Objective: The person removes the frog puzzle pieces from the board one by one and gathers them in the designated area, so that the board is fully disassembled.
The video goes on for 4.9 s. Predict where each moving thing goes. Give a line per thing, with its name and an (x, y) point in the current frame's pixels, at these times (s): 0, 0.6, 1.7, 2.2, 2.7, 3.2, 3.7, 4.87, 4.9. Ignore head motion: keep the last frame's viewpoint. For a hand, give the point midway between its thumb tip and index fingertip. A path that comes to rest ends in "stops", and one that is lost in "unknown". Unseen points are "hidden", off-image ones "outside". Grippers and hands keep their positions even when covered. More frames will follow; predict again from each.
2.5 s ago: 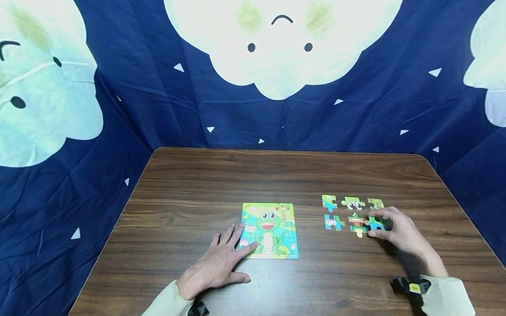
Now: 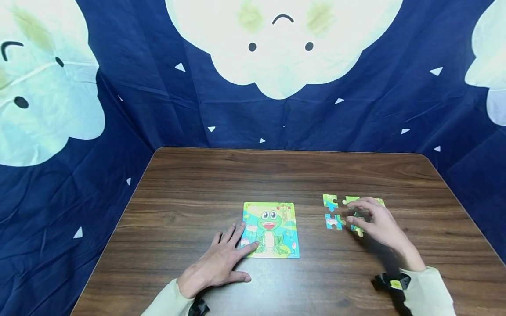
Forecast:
right hand: (341, 213) (295, 220) (247, 240) (242, 240) (240, 243) stops

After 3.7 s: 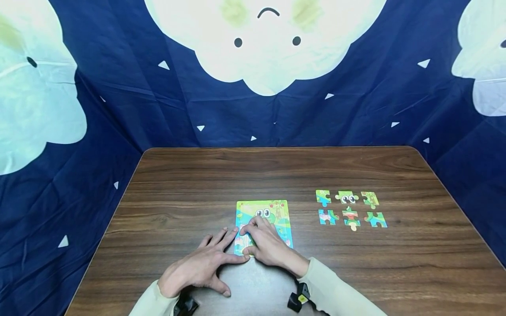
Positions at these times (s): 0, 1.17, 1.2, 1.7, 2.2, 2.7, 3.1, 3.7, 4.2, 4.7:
light blue corner puzzle piece with pink flower: (244, 244) (246, 243) (246, 243) (248, 244) (250, 242) (266, 237) (279, 236) (305, 237) (323, 241) (331, 243)
right hand: (234, 246) (234, 245) (234, 245) (236, 246) (240, 244) (256, 239) (270, 239) (296, 239) (314, 244) (322, 246)

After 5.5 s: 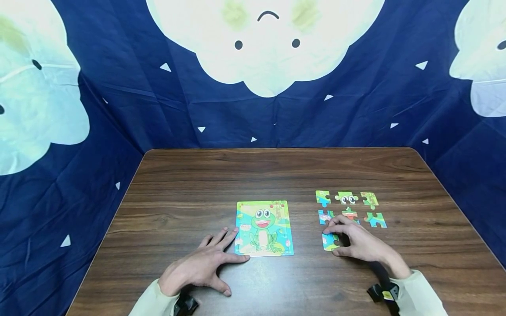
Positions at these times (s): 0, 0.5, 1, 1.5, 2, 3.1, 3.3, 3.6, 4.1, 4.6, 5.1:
right hand: (323, 246) (321, 244) (304, 231) (270, 233) (252, 240) (248, 248) (249, 248) (250, 248) (249, 248) (249, 247) (254, 241)

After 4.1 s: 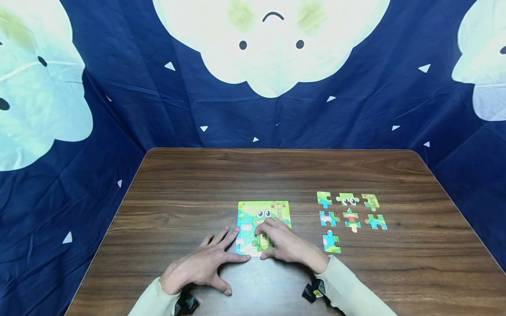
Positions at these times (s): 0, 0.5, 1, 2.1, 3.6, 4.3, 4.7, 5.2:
green frog belly puzzle piece: (264, 242) (265, 242) (270, 237) (309, 232) (360, 242) stops
right hand: (250, 248) (250, 247) (256, 241) (294, 233) (346, 244) stops

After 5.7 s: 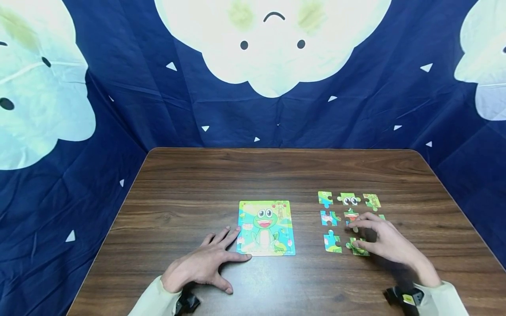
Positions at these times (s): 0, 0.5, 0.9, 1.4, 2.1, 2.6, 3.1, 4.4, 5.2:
blue corner puzzle piece with yellow-green lily pad: (284, 244) (284, 244) (284, 244) (284, 244) (283, 244) (283, 243) (283, 242) (292, 240) (327, 235)
right hand: (344, 237) (320, 230) (298, 229) (271, 237) (267, 248) (267, 248) (267, 247) (277, 244) (313, 239)

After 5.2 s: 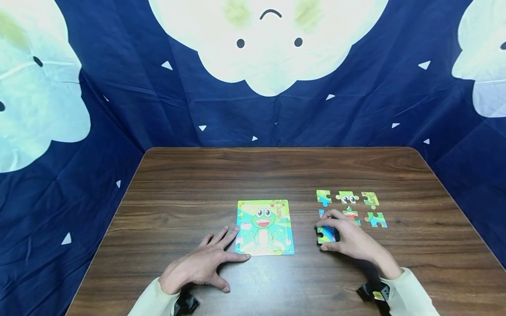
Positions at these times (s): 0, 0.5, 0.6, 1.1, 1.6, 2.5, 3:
blue corner puzzle piece with yellow-green lily pad: (326, 234) (353, 234) (357, 234) (377, 237) (387, 243) stops
right hand: (312, 239) (338, 236) (344, 236) (363, 240) (373, 248) stops

